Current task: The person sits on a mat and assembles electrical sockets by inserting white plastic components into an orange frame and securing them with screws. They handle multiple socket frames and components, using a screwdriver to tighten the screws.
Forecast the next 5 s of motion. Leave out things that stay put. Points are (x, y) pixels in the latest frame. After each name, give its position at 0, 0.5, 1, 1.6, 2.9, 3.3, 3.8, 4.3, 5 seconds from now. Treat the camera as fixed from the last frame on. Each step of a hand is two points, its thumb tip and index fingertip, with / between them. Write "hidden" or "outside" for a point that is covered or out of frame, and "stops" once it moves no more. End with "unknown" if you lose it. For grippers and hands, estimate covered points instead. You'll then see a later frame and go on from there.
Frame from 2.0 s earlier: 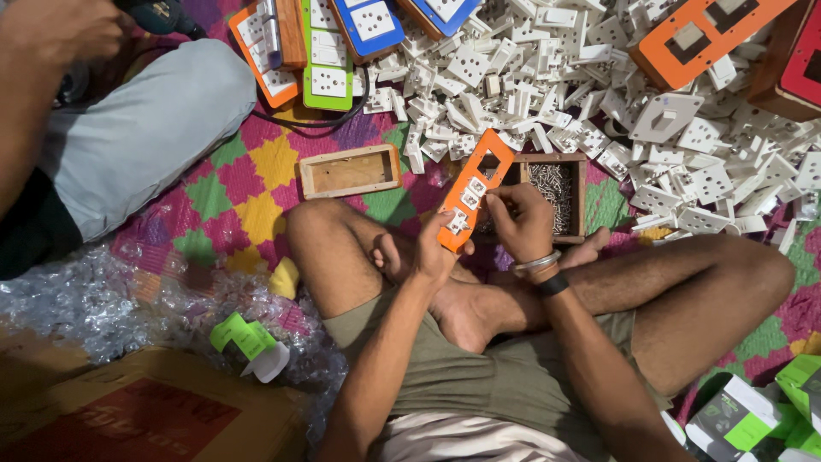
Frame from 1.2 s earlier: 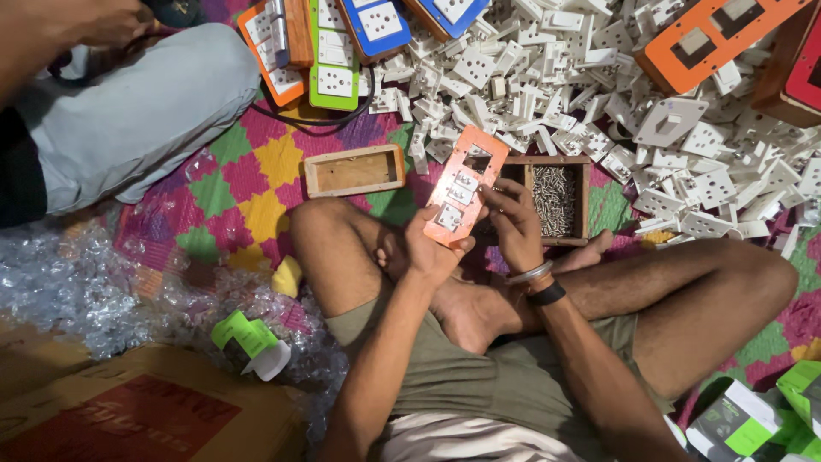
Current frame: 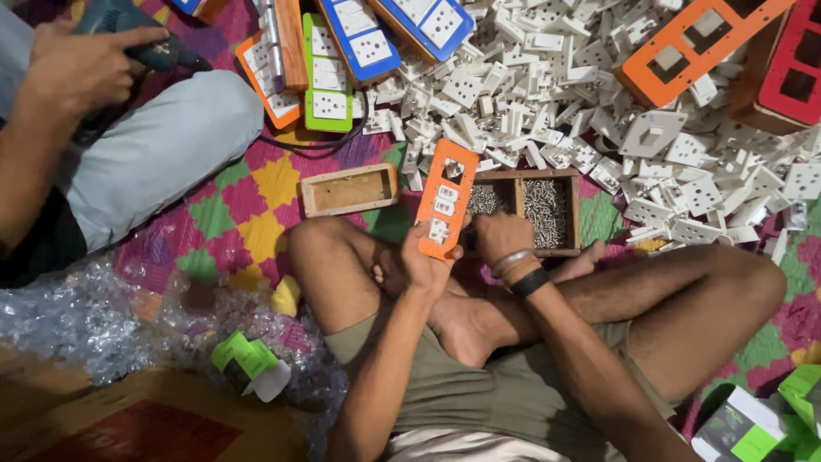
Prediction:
orange switchboard faceplate: (446, 199) (457, 201) (459, 201) (458, 199) (410, 190) (441, 197) (457, 203) (465, 207) (471, 211)
left hand: (425, 221)/(443, 202) (431, 222)/(450, 213) (435, 225)/(452, 214) (436, 215)/(456, 207) (386, 233)/(404, 215) (417, 231)/(436, 219) (432, 236)/(451, 225) (446, 236)/(463, 211) (452, 243)/(466, 208)
right hand: (484, 226)/(488, 233) (482, 213)/(479, 214) (477, 215)/(474, 221) (468, 217)/(472, 215) (484, 239)/(485, 230) (499, 242)/(494, 232) (493, 243)/(494, 239) (480, 203)/(482, 199) (473, 209)/(477, 207)

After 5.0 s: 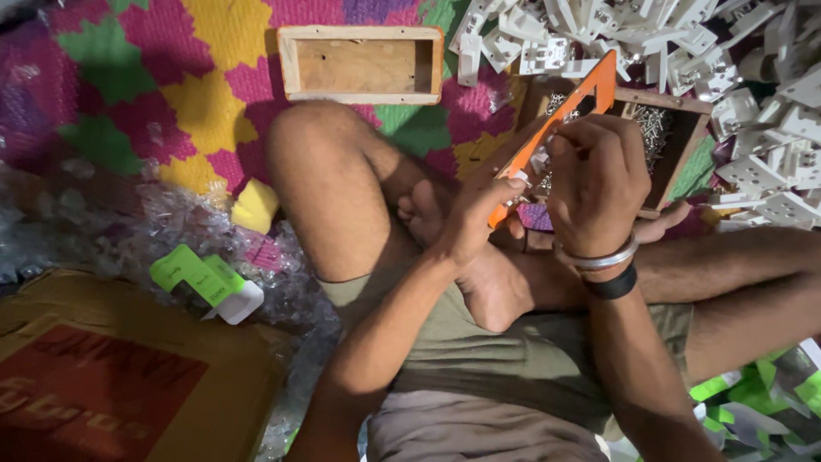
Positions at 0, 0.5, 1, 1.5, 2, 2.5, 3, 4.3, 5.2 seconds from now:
orange switchboard faceplate: (552, 135) (562, 144) (571, 146) (510, 97) (534, 136) (539, 142) stops
left hand: (515, 182)/(536, 125) (526, 189)/(545, 132) (529, 190)/(548, 144) (461, 136)/(491, 120) (497, 161)/(519, 133) (505, 172)/(523, 140) (506, 172)/(526, 136) (512, 169)/(532, 133) (508, 172)/(524, 137)
right hand: (559, 135)/(569, 137) (573, 138)/(596, 134) (599, 136)/(628, 130) (531, 157)/(527, 148) (553, 163)/(558, 146) (541, 161)/(543, 152) (543, 158)/(545, 147) (544, 160)/(567, 144) (550, 163)/(567, 159)

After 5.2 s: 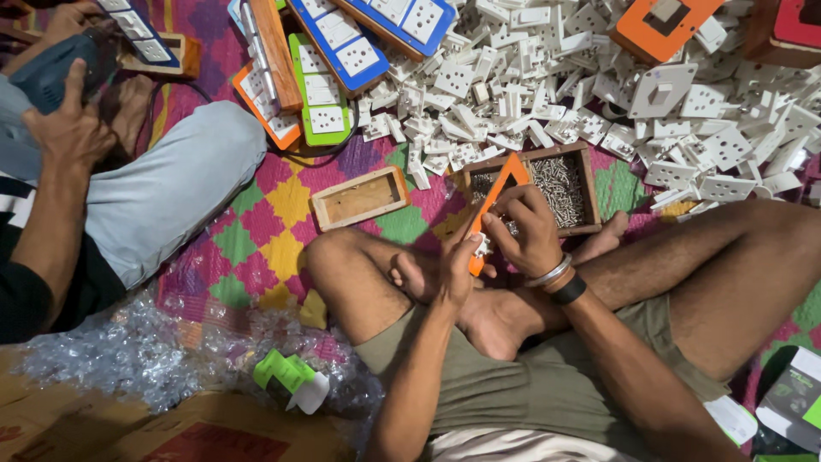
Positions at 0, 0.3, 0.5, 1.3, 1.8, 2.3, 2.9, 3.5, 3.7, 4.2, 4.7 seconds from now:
orange switchboard faceplate: (494, 209) (493, 209) (491, 208) (493, 206) (495, 207) (492, 206) (499, 209) (514, 210) (519, 199) (476, 171) (476, 159)
left hand: (474, 236)/(484, 211) (476, 231)/(488, 207) (474, 234)/(478, 204) (473, 229)/(486, 207) (477, 231)/(483, 200) (475, 233)/(488, 208) (483, 236)/(486, 204) (506, 258)/(514, 214) (523, 254)/(476, 186) (481, 200)/(445, 164) (485, 188)/(456, 169)
right hand: (487, 218)/(498, 211) (487, 215)/(497, 208) (486, 212)/(498, 210) (496, 216)/(495, 206) (498, 218)/(495, 210) (490, 217)/(496, 206) (501, 202)/(513, 199) (541, 186)/(535, 178) (547, 185)/(553, 201) (528, 153)/(527, 155) (498, 185)/(504, 177)

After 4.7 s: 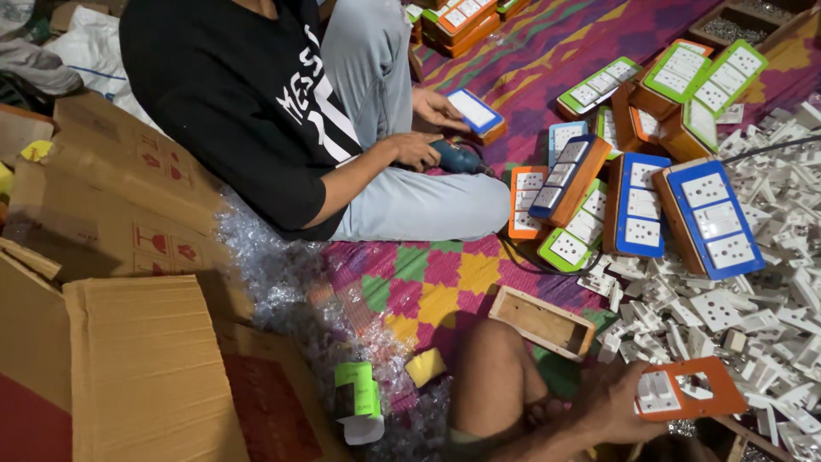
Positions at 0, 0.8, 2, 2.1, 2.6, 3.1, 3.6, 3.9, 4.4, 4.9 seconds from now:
orange switchboard faceplate: (673, 390) (668, 387) (646, 380) (659, 395) (671, 418) (676, 440) (670, 435) (673, 437) (672, 441) (671, 429)
white square socket module: hidden hidden hidden outside (759, 459) (718, 460) (706, 444) (708, 449) (708, 455) (706, 438)
left hand: (662, 422)/(644, 379) (656, 415)/(650, 356) (659, 416)/(636, 357) (653, 420)/(640, 359) (660, 432)/(666, 379) (669, 459)/(673, 398) (662, 451)/(661, 393) (666, 450)/(666, 394) (655, 456)/(669, 401) (659, 446)/(658, 389)
right hand: (658, 420)/(668, 418) (648, 447)/(658, 443) (808, 360)/outside (779, 349)/outside outside/(786, 450) outside outside outside outside outside

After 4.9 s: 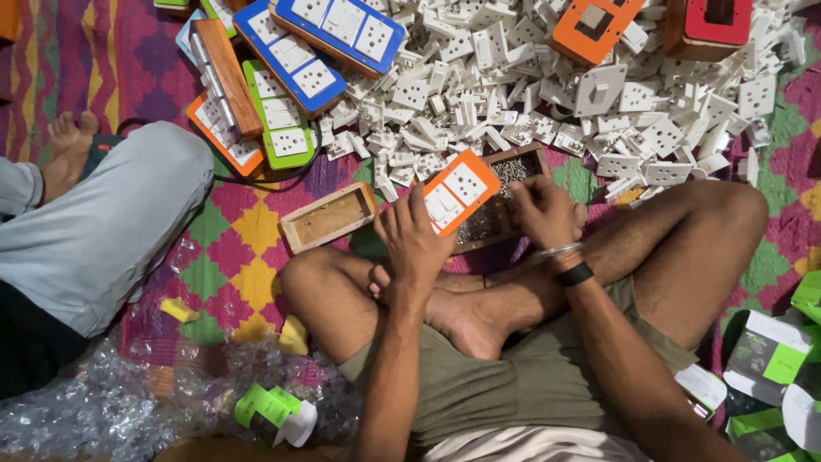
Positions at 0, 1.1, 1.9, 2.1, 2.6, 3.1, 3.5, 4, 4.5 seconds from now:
orange switchboard faceplate: (448, 199) (454, 202) (455, 198) (455, 200) (475, 213) (482, 217) (491, 210) (485, 206) (490, 212)
white square socket module: (466, 184) (473, 189) (472, 184) (473, 185) (496, 202) (503, 207) (512, 200) (498, 190) (499, 194)
left hand: (454, 216)/(418, 183) (458, 218)/(425, 182) (461, 223)/(424, 177) (460, 222)/(425, 178) (473, 237)/(450, 189) (480, 239)/(457, 193) (481, 227)/(459, 188) (496, 241)/(504, 199) (488, 251)/(503, 208)
right hand: (513, 186)/(519, 191) (531, 189)/(521, 172) (539, 181)/(543, 161) (535, 178)/(534, 174) (516, 188)/(512, 183) (506, 198)/(512, 188) (514, 183)/(532, 159) (525, 175)/(521, 168) (530, 170)/(521, 168)

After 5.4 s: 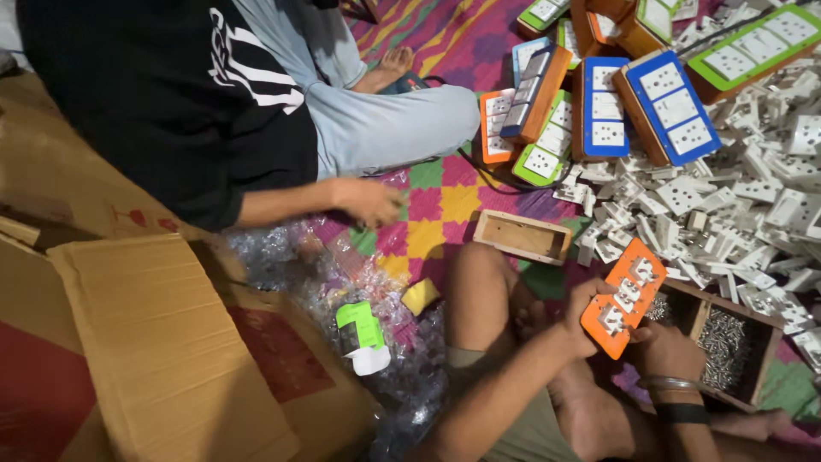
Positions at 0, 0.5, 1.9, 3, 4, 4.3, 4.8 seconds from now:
orange switchboard faceplate: (623, 298) (621, 304) (622, 320) (626, 321) (627, 321) (629, 321) (623, 317)
white square socket module: (641, 271) (640, 278) (650, 298) stops
left hand: (610, 286)/(645, 287) (612, 295)/(643, 292) (600, 314)/(638, 320) (603, 310)/(640, 313) (606, 307)/(643, 313) (605, 307)/(647, 310) (598, 301)/(636, 310)
right hand: (638, 329)/(646, 340) (648, 329)/(655, 330) (686, 321)/(679, 323) (672, 313)/(673, 311) (673, 311)/(677, 312) (671, 314)/(675, 311) (656, 315)/(669, 311)

